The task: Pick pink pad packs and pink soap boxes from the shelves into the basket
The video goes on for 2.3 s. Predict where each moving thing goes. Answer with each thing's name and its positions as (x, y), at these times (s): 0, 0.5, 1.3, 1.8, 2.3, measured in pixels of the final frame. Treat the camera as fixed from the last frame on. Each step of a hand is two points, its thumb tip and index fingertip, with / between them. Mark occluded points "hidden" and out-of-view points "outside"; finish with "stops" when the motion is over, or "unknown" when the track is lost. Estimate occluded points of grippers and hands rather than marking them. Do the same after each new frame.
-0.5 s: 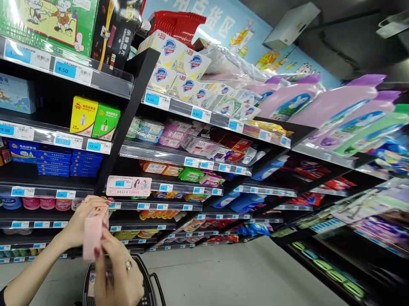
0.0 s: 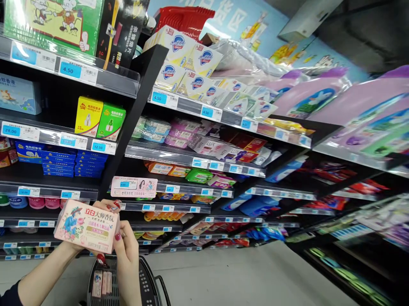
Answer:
pink wrapped soap pack: (88, 226) (90, 226) (107, 215) (106, 206) (114, 228)
left hand: (97, 264)/(105, 211) (82, 228)/(105, 212) (97, 228)/(99, 184) (98, 210)/(96, 191) (95, 237)/(99, 197)
right hand: (115, 228)/(107, 232) (110, 240)/(103, 228) (134, 216)/(125, 224) (131, 209)/(129, 221) (142, 232)/(130, 240)

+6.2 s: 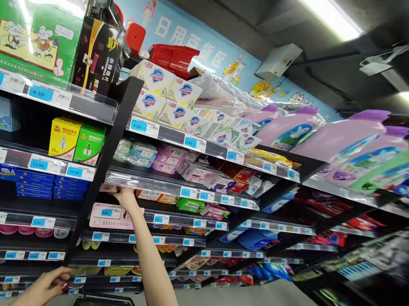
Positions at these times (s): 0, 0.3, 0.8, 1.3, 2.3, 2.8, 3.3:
pink wrapped soap pack: (109, 188) (111, 225) (118, 265) (119, 261) (109, 261) (119, 283) (114, 270)
right hand: (111, 187)/(110, 186) (115, 234)/(105, 227) (130, 259)/(126, 242) (133, 274)/(124, 242) (141, 256)/(139, 267) (142, 279)/(135, 294) (148, 268)/(139, 280)

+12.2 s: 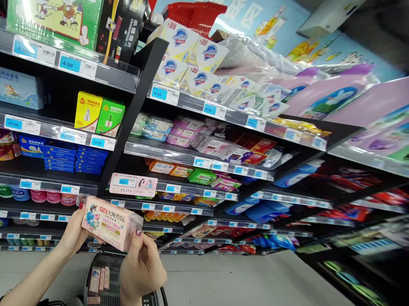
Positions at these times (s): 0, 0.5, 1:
pink wrapped soap pack: (109, 224) (104, 233) (106, 225)
right hand: (139, 233)/(133, 233) (119, 252)/(112, 248) (137, 225)/(129, 231)

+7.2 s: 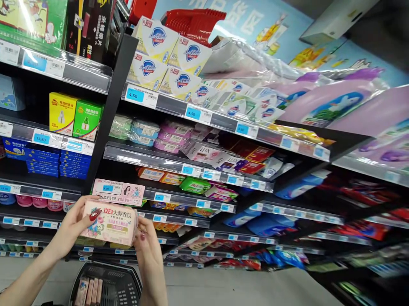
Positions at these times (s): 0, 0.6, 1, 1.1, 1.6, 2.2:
pink wrapped soap pack: (109, 223) (101, 233) (103, 236) (103, 235) (108, 226) (107, 218)
left hand: (96, 214)/(99, 201) (81, 214)/(89, 203) (87, 209)/(96, 204) (88, 208)/(97, 204) (89, 204)/(95, 200) (90, 200)/(94, 197)
right hand: (139, 227)/(133, 217) (131, 243)/(120, 242) (130, 252)/(112, 254) (130, 251)/(112, 256) (135, 238)/(124, 243) (133, 224)/(124, 227)

